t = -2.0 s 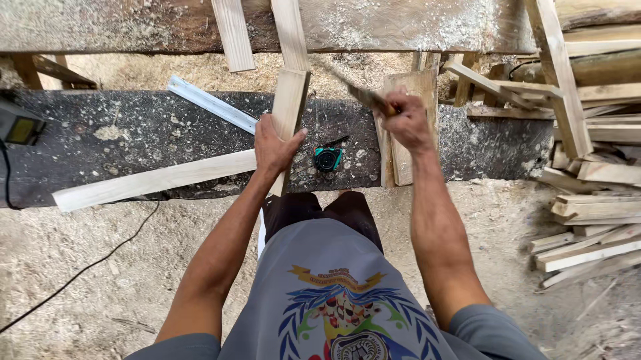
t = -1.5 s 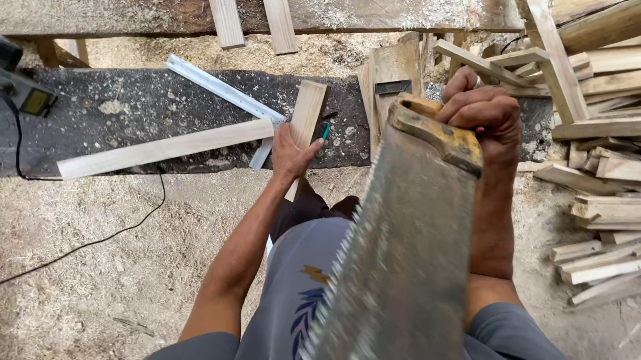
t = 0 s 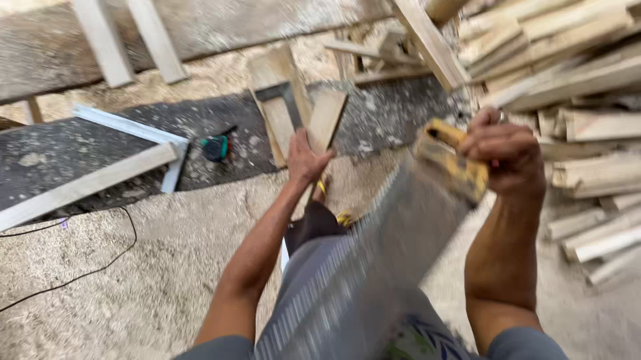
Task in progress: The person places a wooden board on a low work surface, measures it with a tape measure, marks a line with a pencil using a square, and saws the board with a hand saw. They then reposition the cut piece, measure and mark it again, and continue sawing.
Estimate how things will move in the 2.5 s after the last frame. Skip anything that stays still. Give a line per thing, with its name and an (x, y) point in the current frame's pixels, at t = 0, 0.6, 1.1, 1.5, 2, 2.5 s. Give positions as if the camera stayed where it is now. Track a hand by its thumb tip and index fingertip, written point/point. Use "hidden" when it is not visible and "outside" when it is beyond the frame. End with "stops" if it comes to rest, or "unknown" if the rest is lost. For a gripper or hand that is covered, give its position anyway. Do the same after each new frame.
hand saw with wooden handle: (376, 245) (363, 114) (359, 114) (360, 114) (361, 116) (411, 140)
short pale wooden board: (320, 135) (360, 165) (367, 165) (369, 154) (342, 156) (344, 159)
left hand: (334, 149)/(307, 133) (375, 182)/(348, 169) (382, 179)/(355, 160) (385, 163)/(363, 149) (358, 163)/(335, 157) (359, 173)/(332, 163)
right hand: (473, 157)/(477, 156) (424, 155)/(420, 148) (409, 145)/(409, 135) (405, 143)/(402, 125) (389, 151)/(403, 135) (425, 156)/(438, 158)

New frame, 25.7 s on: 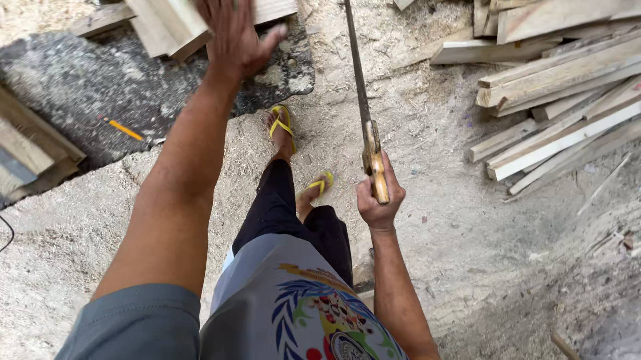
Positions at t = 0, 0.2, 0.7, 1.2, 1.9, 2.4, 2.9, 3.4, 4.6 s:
hand saw with wooden handle: (364, 105) (355, 125) (230, 225) (20, 114) (6, 39) stops
short pale wooden board: (262, 10) (262, 10) (262, 10) (262, 10) (262, 10) (262, 10) (222, 9) (221, 92) (219, 104)
teal and red tape measure: hidden hidden outside outside outside outside (168, 150) (169, 153) (140, 129)
yellow-orange pencil: (123, 129) (123, 129) (123, 129) (123, 129) (174, 102) (163, 93) hidden hidden (297, 94)
left hand: (287, 24)/outside (256, 70)/(224, 31) (256, 191)/(258, 183) (67, 209)/(66, 194) (23, 148)/outside (11, 144)/(35, 122) (177, 141)/(182, 133) (185, 146)/(182, 141) (157, 127)/(143, 117)
right hand: (368, 179)/(384, 149) (366, 199)/(380, 169) (309, 257)/(299, 243) (142, 155)/(101, 141) (153, 107)/(161, 81) (146, 100)/(148, 93) (242, 43)/outside (200, 112)/(184, 77) (267, 81)/(276, 83)

